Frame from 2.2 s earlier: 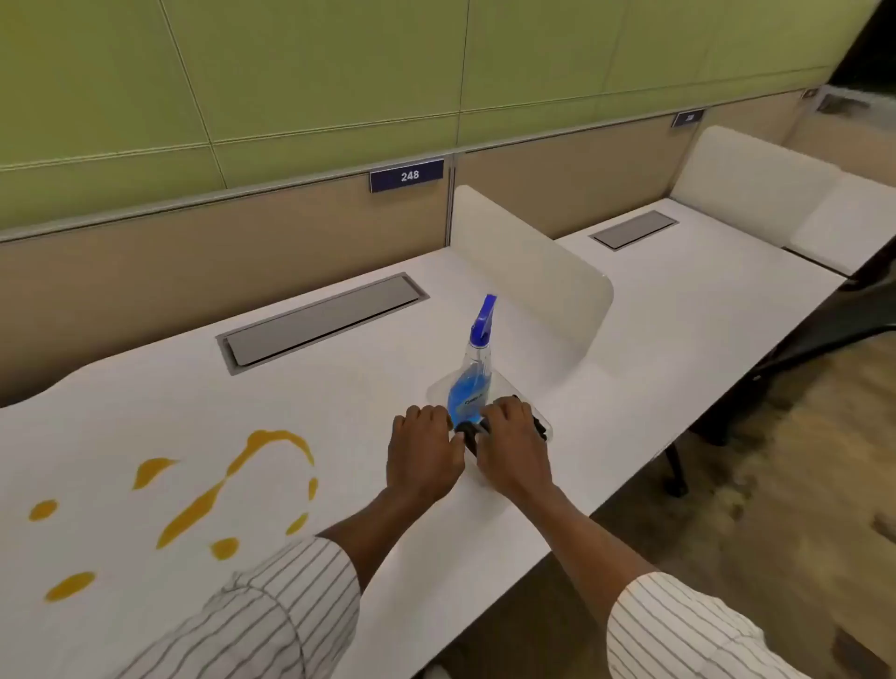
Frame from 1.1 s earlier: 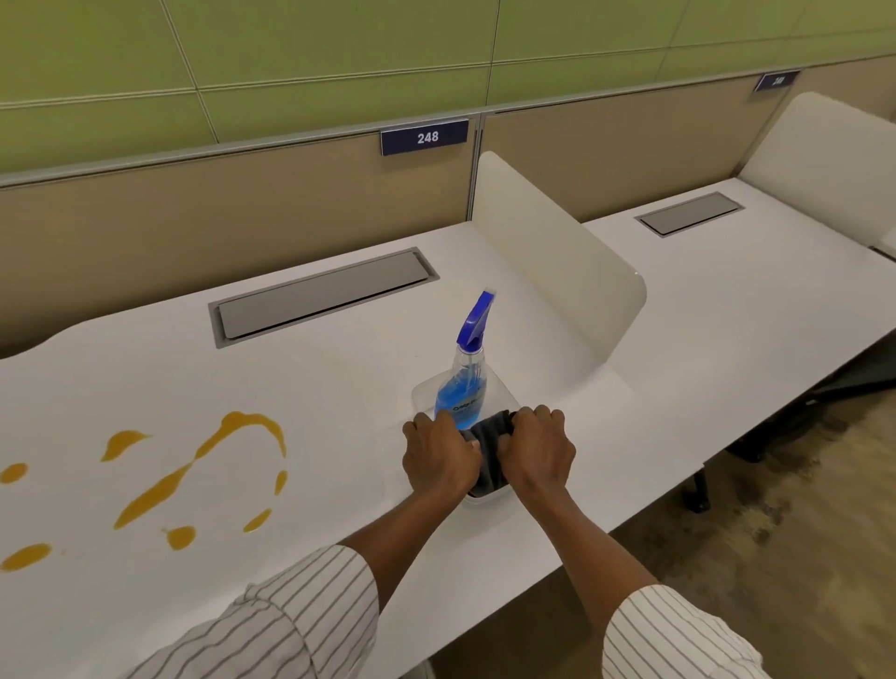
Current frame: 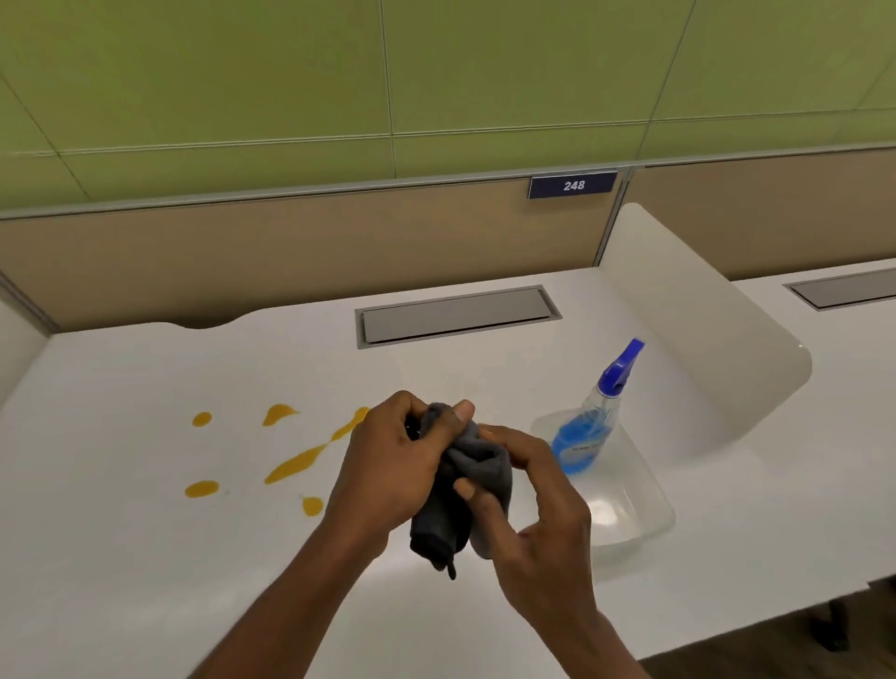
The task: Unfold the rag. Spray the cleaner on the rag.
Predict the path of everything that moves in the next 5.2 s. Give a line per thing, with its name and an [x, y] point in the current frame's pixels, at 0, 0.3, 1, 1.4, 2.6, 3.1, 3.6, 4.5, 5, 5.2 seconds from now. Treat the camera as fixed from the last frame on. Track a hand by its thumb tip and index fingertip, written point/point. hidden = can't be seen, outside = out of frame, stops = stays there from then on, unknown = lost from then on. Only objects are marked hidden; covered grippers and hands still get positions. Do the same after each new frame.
dark gray rag: [455, 487] [399, 487] [414, 502] [424, 503] hidden hidden hidden hidden [277, 486] [293, 477]
left hand: [462, 394]/[442, 427] [374, 416]/[364, 457] [378, 415]/[390, 402] [414, 451]/[437, 411] unknown
right hand: [466, 477]/[486, 437] [434, 432]/[427, 426] [370, 401]/[392, 398] [426, 395]/[434, 378] unknown

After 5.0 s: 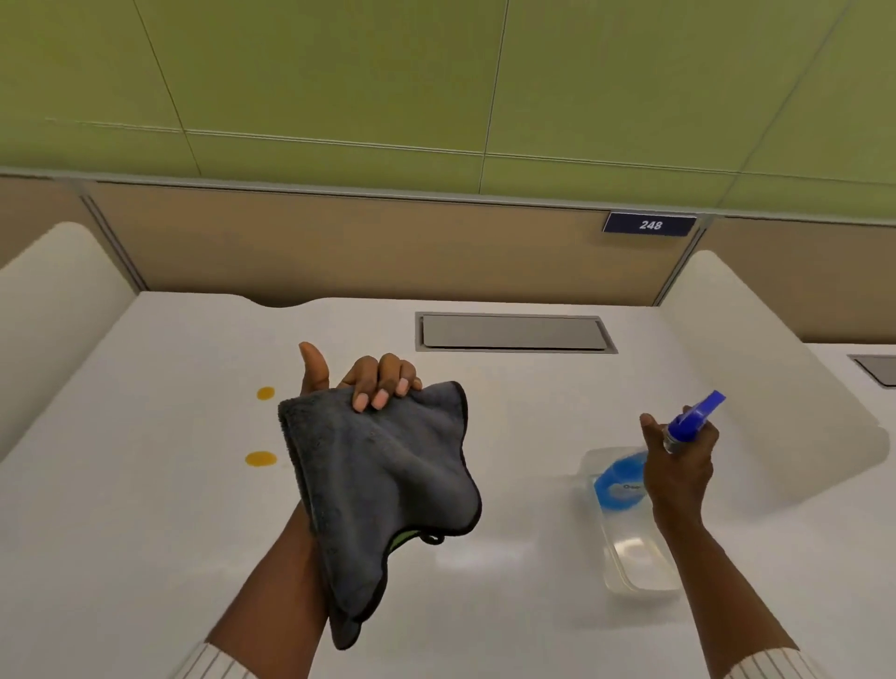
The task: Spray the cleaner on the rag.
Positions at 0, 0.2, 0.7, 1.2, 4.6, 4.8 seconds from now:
dark gray rag: [381, 476] [392, 470] [349, 436] [335, 436] hidden [453, 512]
blue cleaner spray bottle: [644, 462] [643, 467] [580, 462] [481, 499] [622, 381] [618, 384]
left hand: [341, 334]/[399, 398] [345, 333]/[407, 390] [305, 310]/[362, 364] [289, 307]/[355, 351] unknown
right hand: [647, 421]/[681, 419] [652, 416]/[692, 405] [544, 401]/[538, 386] [404, 441]/[412, 443] [626, 334]/[635, 329] [620, 341]/[635, 331]

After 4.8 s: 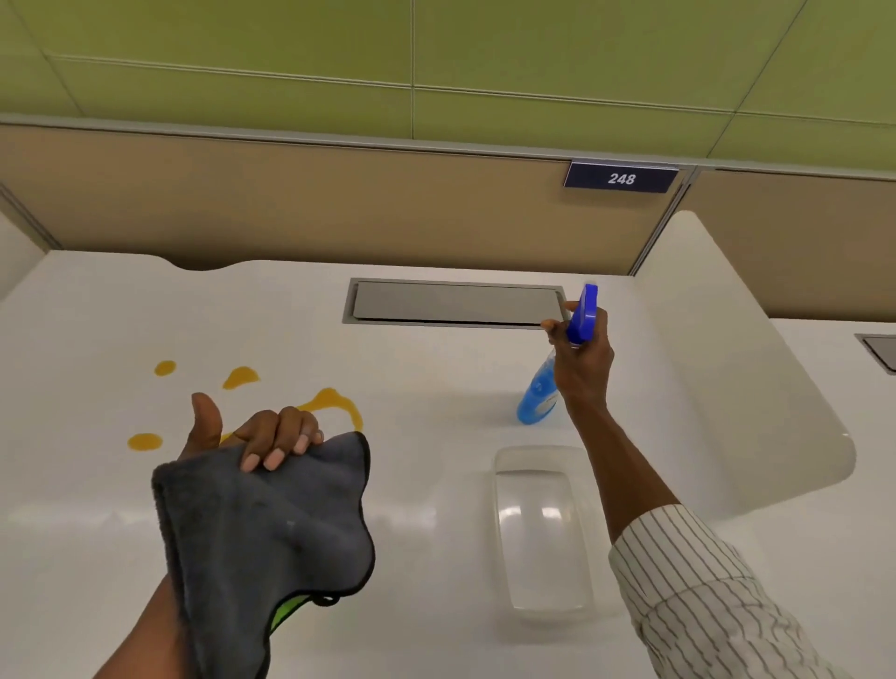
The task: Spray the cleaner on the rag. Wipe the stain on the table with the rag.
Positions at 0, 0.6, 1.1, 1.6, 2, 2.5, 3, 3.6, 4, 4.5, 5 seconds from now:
dark gray rag: [266, 539] [208, 573] [70, 613] [261, 518] [303, 527] [290, 483] [231, 477] [196, 468] [155, 457] [134, 462] [111, 460]
blue cleaner spray bottle: [552, 371] [527, 382] stops
left hand: [244, 380]/[301, 451] [195, 399]/[252, 474] [68, 428]/[91, 488] [95, 532]/[91, 489] [103, 604]/[25, 558] [106, 599]/[28, 555] [110, 601]/[30, 554] [114, 603]/[32, 552] [114, 597]/[34, 552] [65, 563]/[9, 518] [41, 541]/outside
right hand: [548, 322]/[572, 311] [368, 488]/[398, 443] [135, 578]/[137, 552] [273, 516]/[283, 506] [275, 584]/[264, 520] [265, 536]/[251, 473] [220, 535]/[183, 483] [180, 531]/[149, 477] [144, 513]/[107, 468] [119, 524]/[84, 472] [83, 520]/[63, 461]

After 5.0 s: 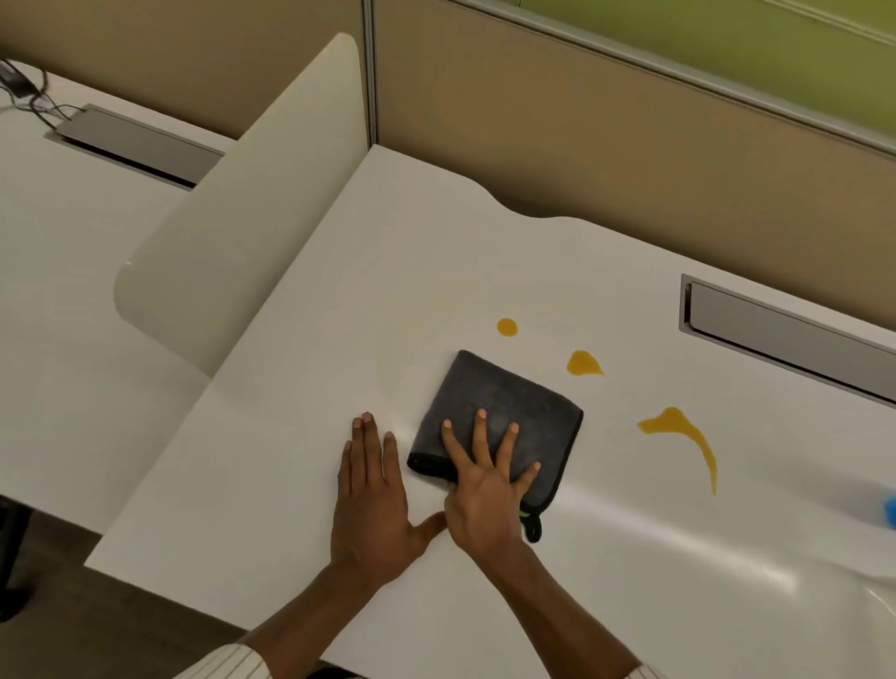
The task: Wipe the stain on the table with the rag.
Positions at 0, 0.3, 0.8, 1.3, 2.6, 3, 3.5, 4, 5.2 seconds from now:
dark gray rag: [497, 431] [505, 354] [522, 342] [535, 382] [621, 420] [629, 496] [668, 517] [728, 470] [768, 528]
left hand: [456, 503]/[386, 430] [462, 507]/[385, 429] [461, 506]/[385, 431] [460, 506]/[385, 433] [535, 548]/[503, 454] [535, 550]/[505, 456] [577, 592]/[533, 486] [576, 593]/[535, 487] [599, 599]/[561, 501]
right hand: [465, 482]/[452, 416] [482, 402]/[466, 348] [488, 378]/[481, 327] [507, 424]/[497, 367] [595, 463]/[585, 408] [611, 559]/[600, 490] [647, 582]/[639, 513] [680, 509]/[680, 454] [730, 575]/[728, 513]

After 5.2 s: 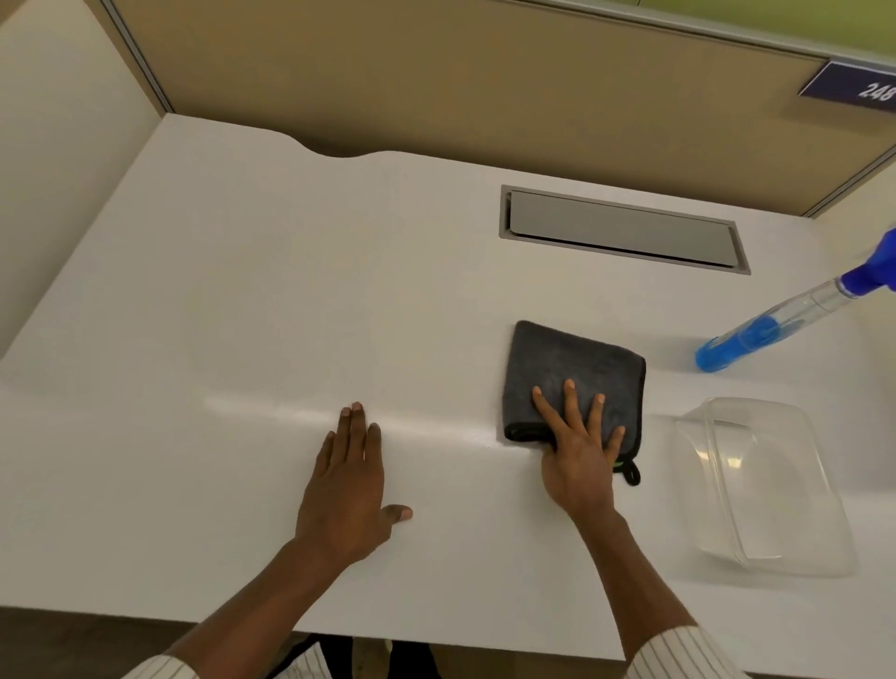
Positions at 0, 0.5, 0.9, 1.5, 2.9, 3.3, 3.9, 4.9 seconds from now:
dark gray rag: [575, 393] [494, 293] [350, 287] [316, 389] [549, 419] [545, 324] [449, 467] [357, 421]
left hand: [415, 493]/[369, 412] [413, 494]/[364, 420] [401, 497]/[354, 421] [204, 496]/[220, 448] [300, 466]/[222, 423] [302, 460]/[223, 423] [298, 464]/[221, 422] [221, 470]/[229, 430]
right hand: [552, 445]/[540, 389] [459, 332]/[456, 287] [319, 341]/[307, 289] [283, 467]/[264, 393] [526, 478]/[514, 422] [512, 367]/[507, 328] [421, 551]/[399, 477] [337, 513]/[305, 435]

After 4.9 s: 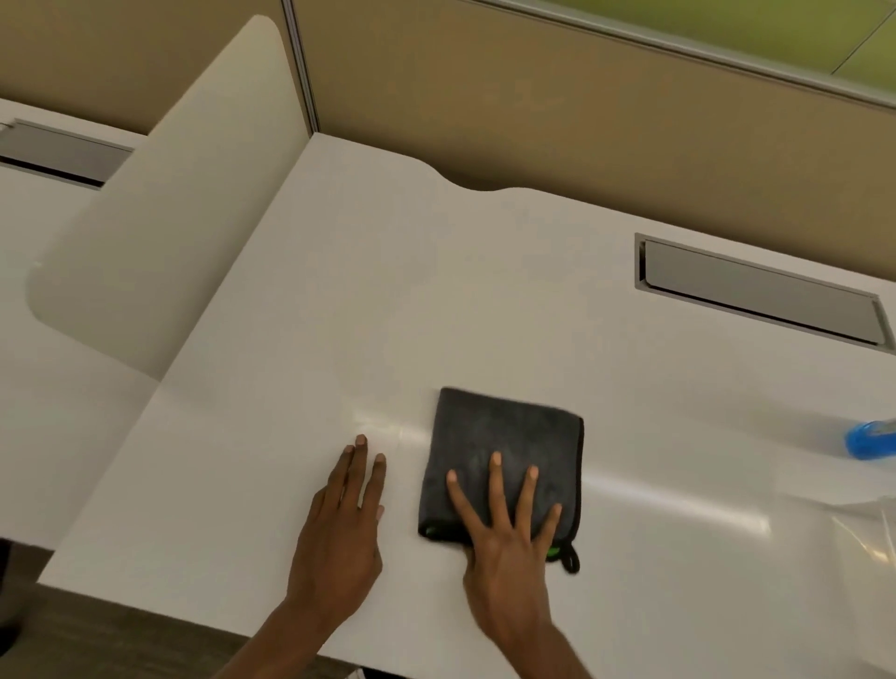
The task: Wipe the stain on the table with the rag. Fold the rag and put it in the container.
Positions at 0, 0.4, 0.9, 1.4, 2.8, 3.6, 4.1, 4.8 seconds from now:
dark gray rag: [504, 469] [488, 381] [464, 333] [418, 492] [664, 606] outside outside outside
left hand: [377, 506]/[377, 461] [374, 501]/[376, 461] [339, 527]/[370, 460] [306, 505]/[329, 498] [545, 508]/[581, 510] [721, 618]/[726, 614] [866, 666]/[807, 607] outside
right hand: [479, 562]/[456, 478] [464, 439]/[444, 378] [434, 390]/[421, 333] [375, 645]/[373, 529] [792, 611]/[778, 615] outside outside outside

